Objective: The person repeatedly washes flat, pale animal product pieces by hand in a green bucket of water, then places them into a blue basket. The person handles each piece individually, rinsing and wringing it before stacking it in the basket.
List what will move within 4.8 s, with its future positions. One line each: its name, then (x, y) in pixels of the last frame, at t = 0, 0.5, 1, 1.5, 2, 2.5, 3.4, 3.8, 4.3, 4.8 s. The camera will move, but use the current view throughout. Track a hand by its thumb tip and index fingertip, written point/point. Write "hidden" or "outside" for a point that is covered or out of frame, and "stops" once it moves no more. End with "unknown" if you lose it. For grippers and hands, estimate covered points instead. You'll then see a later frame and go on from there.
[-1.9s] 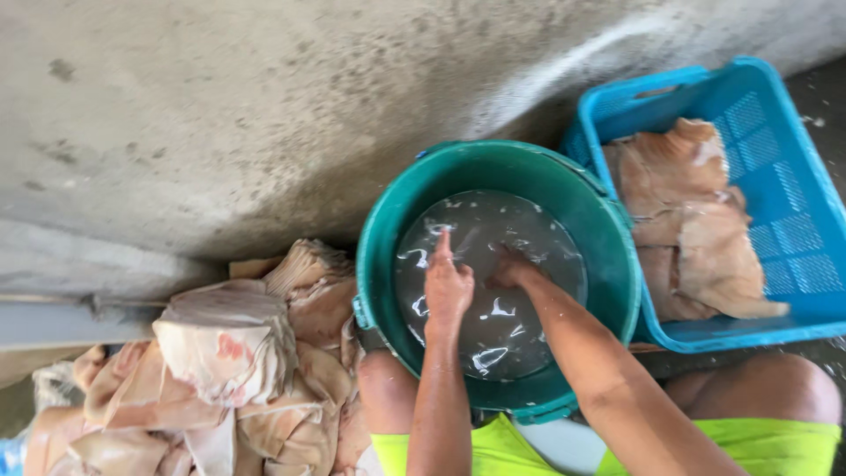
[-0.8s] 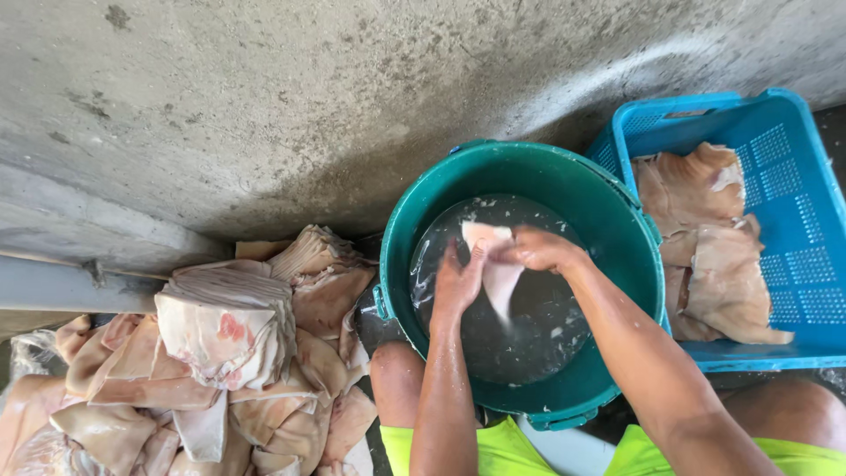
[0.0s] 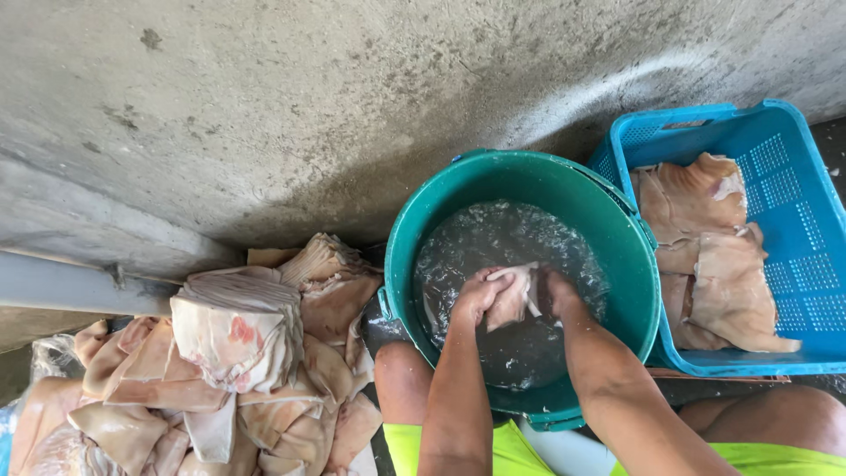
small pale pork skin scraps: (510, 294) (496, 286) (482, 275) (477, 272) (477, 270) (481, 263) (747, 227) (755, 255) (691, 256) (670, 284)
left hand: (510, 276)/(505, 270) (492, 257)/(490, 251) (487, 277)/(467, 239) (483, 282)/(468, 247) (466, 255)/(480, 264) (477, 262)/(479, 251) (727, 224)/(705, 188) (740, 254)/(716, 220) (715, 281)/(659, 244) (745, 256)/(712, 210)
right hand: (536, 257)/(526, 263) (511, 241)/(504, 239) (460, 265)/(471, 274) (453, 265)/(468, 274) (534, 217)/(531, 218) (500, 306)/(493, 276) (730, 257)/(768, 210) (744, 279)/(763, 236) (725, 294)/(744, 254) (749, 265)/(758, 214)

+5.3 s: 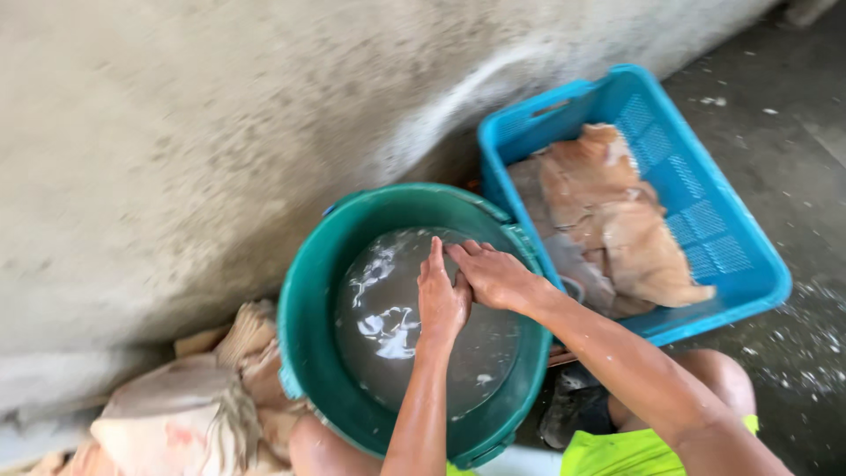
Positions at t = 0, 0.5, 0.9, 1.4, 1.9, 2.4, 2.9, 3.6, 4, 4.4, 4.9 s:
bunch of cream-colored pork skin pieces: hidden hidden hidden hidden (459, 321) (380, 317) (404, 291) (383, 302) (392, 297) (440, 268) (411, 320)
left hand: (460, 276)/(433, 242) (416, 335)/(391, 308) (426, 334)/(404, 302) (417, 334)/(400, 301) (391, 305)/(370, 293) (339, 297)/(392, 267) (353, 299)/(385, 275) (359, 289)/(390, 270) (393, 300)/(371, 261) (376, 304)/(379, 297) (398, 301)/(410, 301)
right hand: (470, 285)/(451, 250) (445, 327)/(446, 308) (434, 342)/(438, 332) (424, 355)/(424, 343) (450, 309)/(446, 303) (369, 336)/(387, 331) (438, 256)/(431, 219) (389, 321)/(384, 271) (408, 308)/(401, 270) (456, 282)/(447, 240) (406, 331)/(402, 316)

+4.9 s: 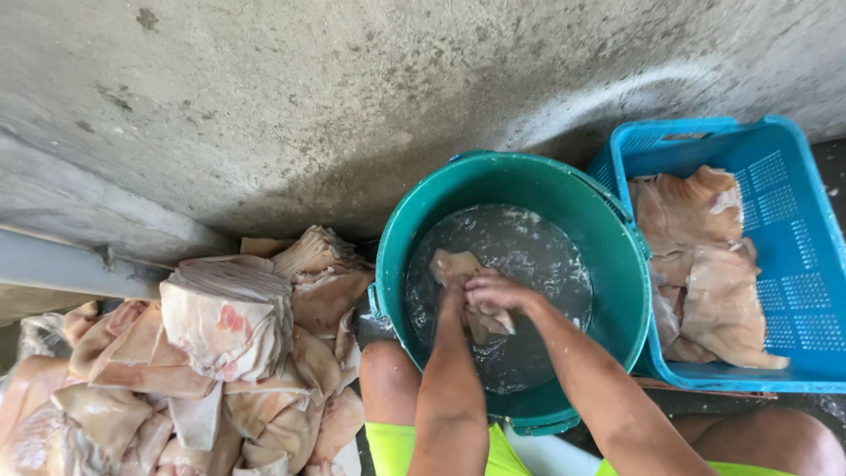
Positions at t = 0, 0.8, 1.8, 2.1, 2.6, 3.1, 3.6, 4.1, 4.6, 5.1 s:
bunch of cream-colored pork skin pieces: (473, 291) (487, 280) (489, 313) (475, 261) (487, 278) (487, 263) (517, 229) (633, 187) (722, 178) (644, 209)
left hand: (467, 270)/(473, 274) (473, 267)/(477, 268) (472, 282)/(466, 291) (460, 259)/(467, 258) (465, 284)/(466, 286) (471, 262)/(478, 261) (516, 247)/(508, 233) (657, 215)/(657, 175) (738, 187)/(735, 165) (653, 199)/(639, 138)
right hand: (470, 299)/(466, 285) (502, 288)/(495, 291) (496, 305)/(488, 318) (506, 249)/(492, 271) (512, 266)/(512, 253) (497, 266)/(512, 250) (538, 259)/(544, 232) (653, 227)/(670, 194) (722, 205)/(756, 181) (661, 216)/(673, 190)

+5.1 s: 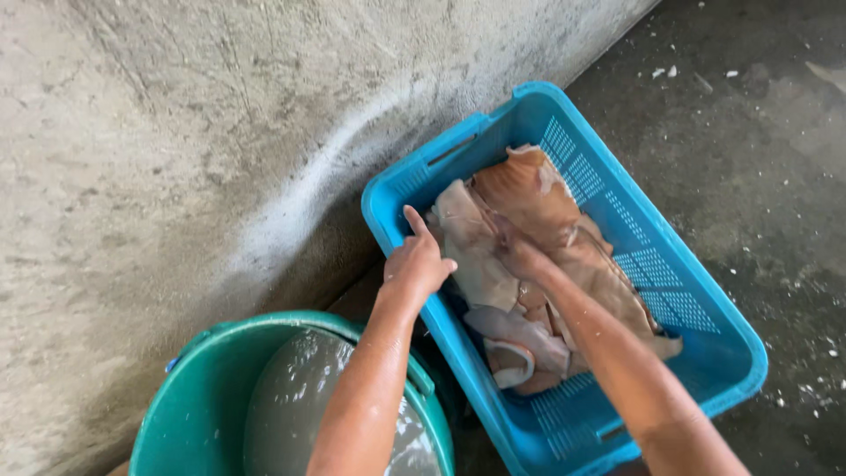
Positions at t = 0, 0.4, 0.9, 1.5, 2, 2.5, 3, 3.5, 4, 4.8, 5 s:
bunch of cream-colored pork skin pieces: (476, 245) (472, 243) (450, 271) stops
left hand: (454, 266)/(403, 204) (446, 272)/(411, 207) (419, 310)/(383, 250) outside/(279, 423) outside/(302, 427) outside/(299, 430) outside/(285, 436) outside/(227, 445) outside/(242, 433) (214, 467)/(257, 430) (256, 453)/(285, 422)
right hand: (493, 249)/(491, 212) (506, 248)/(506, 222) (434, 283)/(430, 250) (344, 426)/(333, 361) (384, 432)/(391, 403) (401, 430)/(409, 401) (323, 419)/(307, 399) (290, 454)/(271, 422) (309, 470)/(295, 470) outside/(227, 462) outside

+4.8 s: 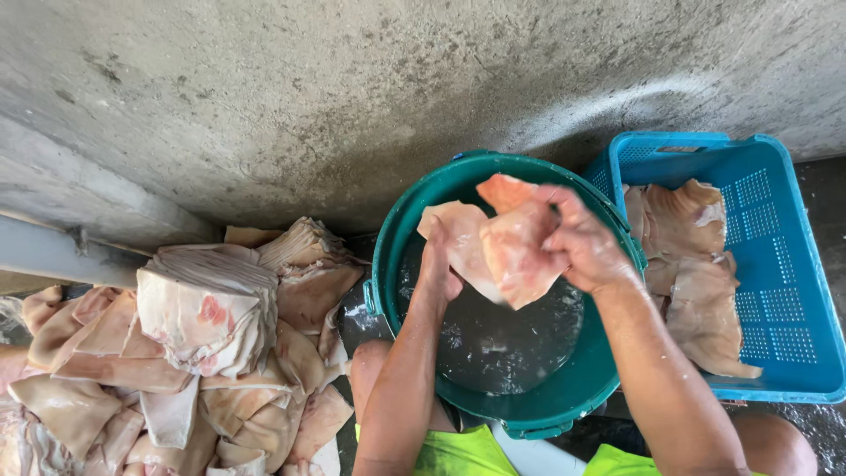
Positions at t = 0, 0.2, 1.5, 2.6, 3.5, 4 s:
bunch of pinkish pork skin pieces: (500, 243) (499, 265) (473, 253) (472, 244) (482, 245) (510, 258)
left hand: (442, 223)/(470, 222) (476, 231)/(487, 231) (478, 252)/(469, 225) (445, 226)/(464, 221) (496, 260)/(474, 217) (473, 264)/(484, 246)
right hand: (551, 243)/(538, 195) (533, 258)/(516, 217) (514, 332)/(494, 323) (504, 303)/(519, 236) (506, 270)/(500, 242) (559, 272)/(527, 254)

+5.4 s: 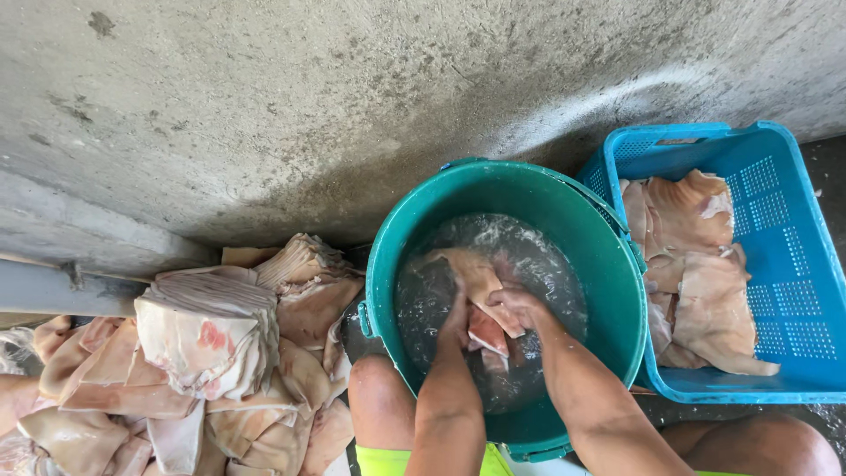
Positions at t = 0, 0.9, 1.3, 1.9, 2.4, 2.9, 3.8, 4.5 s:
bunch of pinkish pork skin pieces: (482, 299) (495, 294) (488, 295) (496, 282) (499, 291) (491, 288) (481, 285) (471, 280)
left hand: (459, 278)/(491, 294) (480, 281)/(492, 283) (464, 275)/(483, 279) (460, 270)/(483, 273) (490, 267)/(480, 266) (484, 278)/(470, 274) (470, 269)/(481, 267) (442, 255)/(460, 242)
right hand: (485, 302)/(484, 291) (512, 284)/(509, 279) (497, 291)/(492, 295) (515, 286)/(502, 287) (496, 285)/(496, 268) (509, 278)/(507, 278) (511, 276)/(497, 266) (497, 281)/(491, 270)

